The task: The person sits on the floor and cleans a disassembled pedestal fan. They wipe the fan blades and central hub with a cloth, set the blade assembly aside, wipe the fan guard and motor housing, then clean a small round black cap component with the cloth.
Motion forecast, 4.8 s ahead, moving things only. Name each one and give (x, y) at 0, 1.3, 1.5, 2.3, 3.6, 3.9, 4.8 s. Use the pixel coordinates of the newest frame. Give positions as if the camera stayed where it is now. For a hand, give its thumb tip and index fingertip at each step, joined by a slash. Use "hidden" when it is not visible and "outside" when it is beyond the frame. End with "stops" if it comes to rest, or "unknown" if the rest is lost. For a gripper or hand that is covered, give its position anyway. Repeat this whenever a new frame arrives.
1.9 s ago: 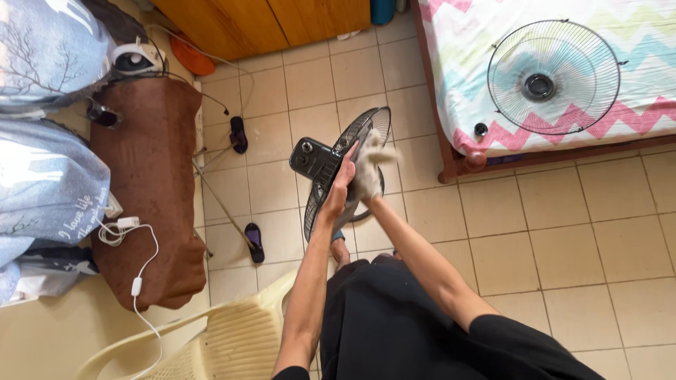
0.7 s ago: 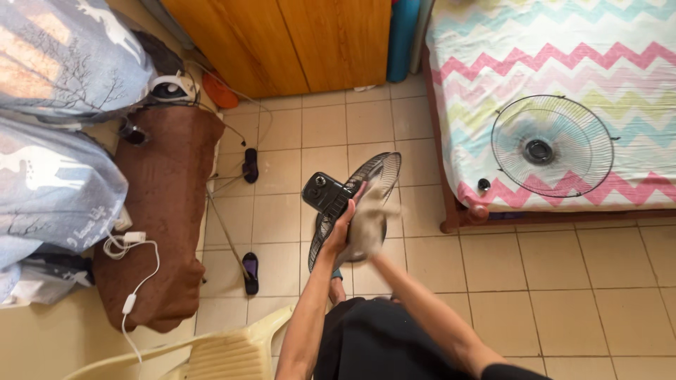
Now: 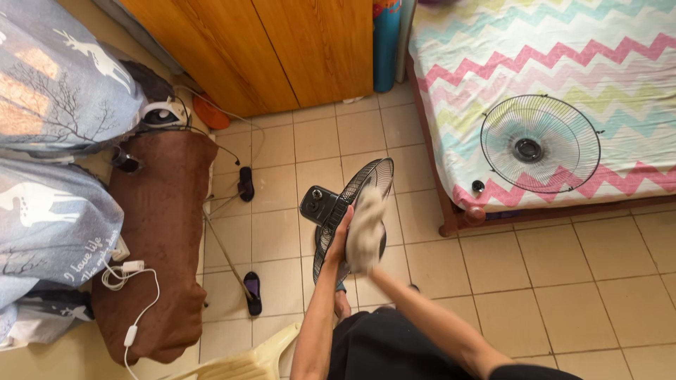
grey cleaning cloth: (365, 230) (363, 267) (370, 229) (365, 214) (374, 268) (400, 245) (367, 254)
left hand: (354, 197)/(369, 189) (368, 201)/(368, 179) (361, 213)/(361, 192) (346, 216)/(348, 200) (341, 226)/(341, 219) (334, 256)/(341, 263) (363, 203)/(363, 189)
right hand: (355, 207)/(366, 184) (354, 231)/(361, 207) (355, 216)/(357, 195) (339, 206)/(349, 190) (358, 243)/(360, 244) (418, 214)/(395, 224) (347, 222)/(353, 215)

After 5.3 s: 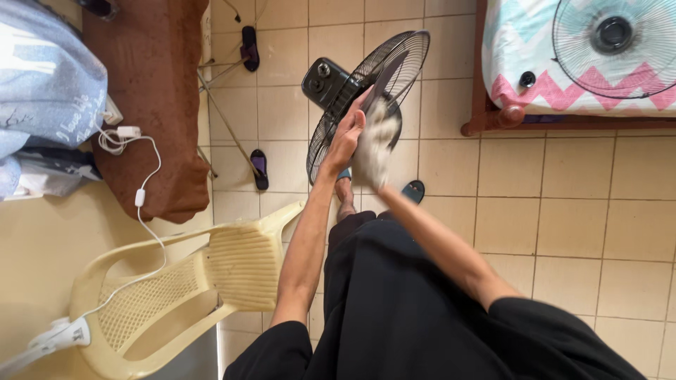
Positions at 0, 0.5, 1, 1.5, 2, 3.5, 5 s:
grey cleaning cloth: (376, 144) (392, 100) (407, 84) (409, 89) (395, 115) (369, 166) (421, 121)
dark fan blade assembly: (376, 97) (370, 104) (379, 105) (380, 103) (373, 103) (375, 98) (367, 117)
left hand: (367, 98)/(379, 76) (368, 86)/(381, 84) (383, 75)/(397, 59) (392, 71)/(403, 54) (393, 61)/(402, 44) (367, 82)/(382, 59) (356, 159)/(354, 189)
right hand: (355, 111)/(362, 100) (371, 84)/(380, 75) (389, 65)/(399, 57) (391, 65)/(402, 55) (369, 82)/(378, 67) (351, 128)/(359, 111) (410, 103)/(416, 97)

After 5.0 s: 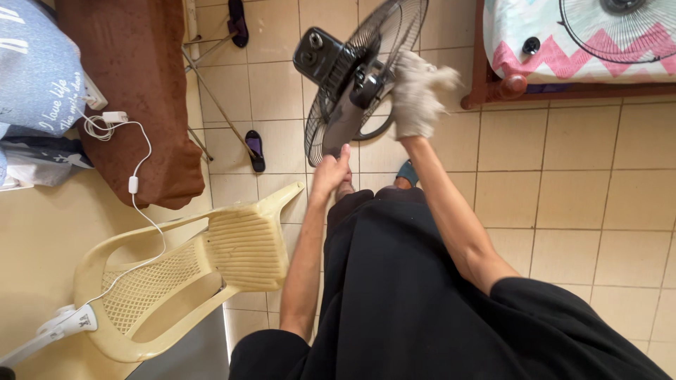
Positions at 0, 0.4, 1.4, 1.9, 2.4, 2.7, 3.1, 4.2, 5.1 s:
grey cleaning cloth: (418, 95) (386, 105) (410, 68) (398, 71) (395, 87) (385, 113) (383, 98) (390, 92) (375, 126)
dark fan blade assembly: (361, 93) (353, 89) (376, 66) (369, 73) (368, 80) (368, 84) (365, 81) (363, 78) (366, 75)
left hand: (351, 138)/(351, 168) (381, 118)/(369, 96) (407, 27)/(406, 0) (375, 56)/(381, 25) (381, 70)/(371, 31) (380, 80)/(363, 46) (358, 93)/(359, 58) (363, 81)/(364, 54) (356, 80)/(361, 45)
right hand: (406, 76)/(412, 69) (356, 82)/(360, 63) (401, 14)/(388, 1) (366, 49)/(376, 26) (351, 67)/(360, 32) (341, 104)/(349, 66) (349, 86)/(362, 47) (355, 86)/(368, 41) (341, 83)/(347, 49)

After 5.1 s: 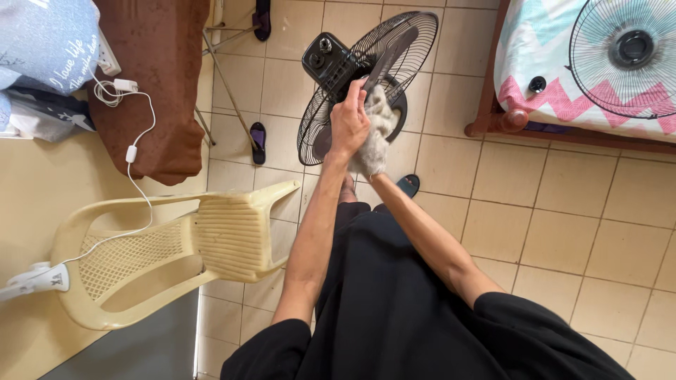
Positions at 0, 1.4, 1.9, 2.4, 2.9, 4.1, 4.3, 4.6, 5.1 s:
grey cleaning cloth: (374, 135) (380, 127) (400, 147) (375, 138) (381, 116) (380, 122) (379, 138) (398, 154) (387, 130)
dark fan blade assembly: (372, 84) (374, 87) (371, 105) (361, 91) (363, 88) (367, 93) (364, 96) (361, 101) (363, 102)
left hand: (362, 87)/(371, 55) (374, 100)/(377, 80) (369, 147)/(366, 144) (376, 105)/(371, 68) (367, 89)/(360, 82) (369, 98)/(360, 96) (369, 96)/(357, 95) (367, 115)/(362, 124) (366, 96)/(374, 90)
right hand: (347, 88)/(359, 57) (363, 102)/(382, 83) (391, 113)/(395, 112) (344, 96)/(359, 77) (372, 77)/(390, 63) (366, 94)/(360, 89) (363, 106)/(356, 106) (360, 156)/(362, 144) (353, 126)/(357, 111)

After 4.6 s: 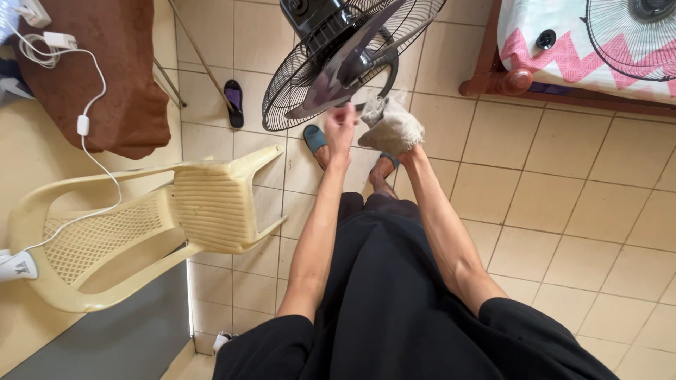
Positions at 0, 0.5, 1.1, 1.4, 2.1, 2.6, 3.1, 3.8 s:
grey cleaning cloth: (391, 127) (379, 97) (386, 97) (345, 96) (377, 107) (363, 95) (366, 82) (366, 108)
left hand: (355, 79)/(350, 89) (355, 57)/(363, 49) (343, 80)/(327, 64) (351, 97)/(353, 84) (346, 79)/(353, 76) (350, 73)/(347, 72) (348, 74)/(345, 72) (339, 89)/(341, 97)
right hand: (348, 128)/(351, 115) (340, 93)/(345, 75) (366, 86)/(368, 72) (326, 83)/(346, 45) (393, 81)/(383, 74) (365, 51)/(361, 59) (359, 67)/(362, 57) (372, 72)/(360, 70)

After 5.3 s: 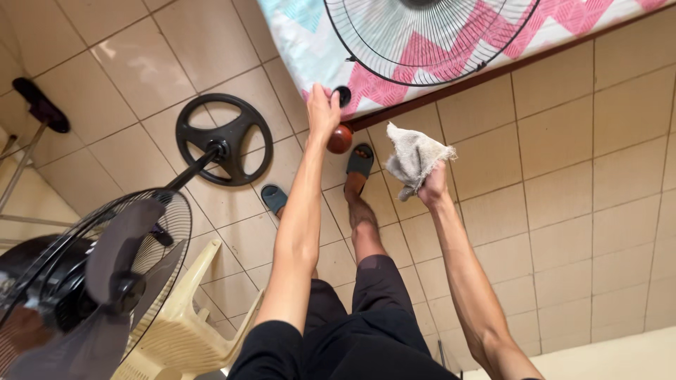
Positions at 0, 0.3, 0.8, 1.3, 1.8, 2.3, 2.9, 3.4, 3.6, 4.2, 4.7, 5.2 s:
grey cleaning cloth: (416, 158) (408, 161) (329, 240) (286, 317) (248, 357) (249, 334) (251, 350) (249, 353) (245, 352) (249, 358) (248, 356) (234, 354)
small round black cap: (341, 96) (327, 154) (273, 296) outside outside outside outside outside outside outside outside outside
left hand: (344, 75)/(331, 76) (329, 133)/(322, 137) (299, 246)/(283, 249) (198, 366)/(208, 311) (221, 338)/(213, 300) (224, 329)/(206, 295) (225, 334)/(212, 293) (233, 341)/(212, 305) (241, 333)/(217, 301) (240, 334)/(213, 313) (230, 341)/(214, 311) (224, 339)/(205, 314)
right hand: (424, 127)/(402, 120) (439, 146)/(405, 139) (314, 239)/(312, 231) (293, 319)/(289, 296) (248, 347)/(219, 358) (251, 326)/(226, 330) (232, 333)/(218, 345) (258, 343)/(215, 358) (254, 338)/(207, 356) (247, 345)/(214, 360) (255, 340)/(215, 365) (228, 342)/(208, 357)

